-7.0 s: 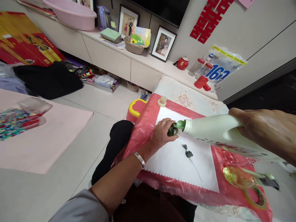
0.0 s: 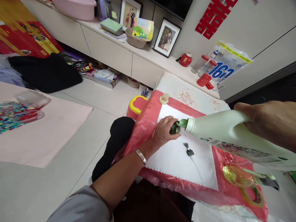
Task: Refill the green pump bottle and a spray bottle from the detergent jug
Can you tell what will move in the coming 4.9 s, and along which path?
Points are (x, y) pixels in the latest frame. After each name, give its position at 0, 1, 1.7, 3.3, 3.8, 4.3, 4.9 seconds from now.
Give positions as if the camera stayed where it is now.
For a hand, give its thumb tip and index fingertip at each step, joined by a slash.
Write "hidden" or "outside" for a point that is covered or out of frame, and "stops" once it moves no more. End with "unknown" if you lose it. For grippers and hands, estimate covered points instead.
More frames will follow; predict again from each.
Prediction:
white detergent jug: hidden (231, 133) (231, 132) hidden hidden (231, 130) (228, 106)

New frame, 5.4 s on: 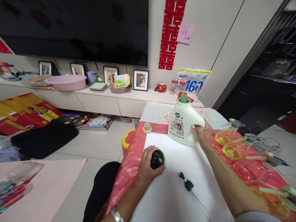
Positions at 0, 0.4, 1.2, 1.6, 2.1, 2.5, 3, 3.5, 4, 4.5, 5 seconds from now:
white detergent jug: (185, 123) (196, 126) (205, 145) stops
round green bottle: (157, 159) (157, 158) (156, 158) (154, 156) (160, 176) (164, 182) (165, 184) (162, 182) (163, 185) (165, 190) (165, 190)
dark green pump head with tube: (189, 185) (189, 185) (189, 185) (189, 185) (188, 183) (205, 170) (186, 167) (171, 176) (169, 176) (167, 178) (166, 177)
left hand: (162, 164)/(157, 148) (161, 164)/(157, 148) (159, 168)/(155, 147) (159, 166)/(151, 144) (168, 191)/(157, 161) (172, 197)/(159, 165) (174, 200)/(159, 165) (172, 198)/(159, 165) (169, 204)/(157, 168) (168, 182)/(167, 174) (165, 181)/(168, 178)
right hand: (194, 121)/(196, 123) (203, 124)/(203, 127) (211, 157)/(219, 145) (194, 188)/(193, 179) (188, 188)/(187, 184) (204, 176)/(198, 163) (185, 173)/(183, 156) (170, 183)/(166, 170) (167, 182)/(164, 172) stops

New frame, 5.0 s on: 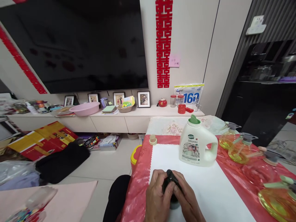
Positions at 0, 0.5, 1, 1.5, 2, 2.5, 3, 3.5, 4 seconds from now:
left hand: (171, 182)/(173, 179) (170, 185)/(168, 181) (171, 184)/(169, 177) (171, 183)/(166, 178) (170, 184)/(169, 180) (171, 183)/(168, 180) (171, 185)/(169, 178) stops

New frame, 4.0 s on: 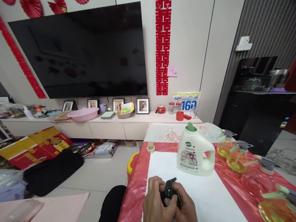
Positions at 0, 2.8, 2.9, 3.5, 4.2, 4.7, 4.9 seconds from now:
round green bottle: (170, 198) hidden (171, 199) (213, 189) (228, 181) stops
dark green pump head with tube: (169, 186) hidden (171, 190) (216, 178) (233, 169) (236, 167) (236, 167)

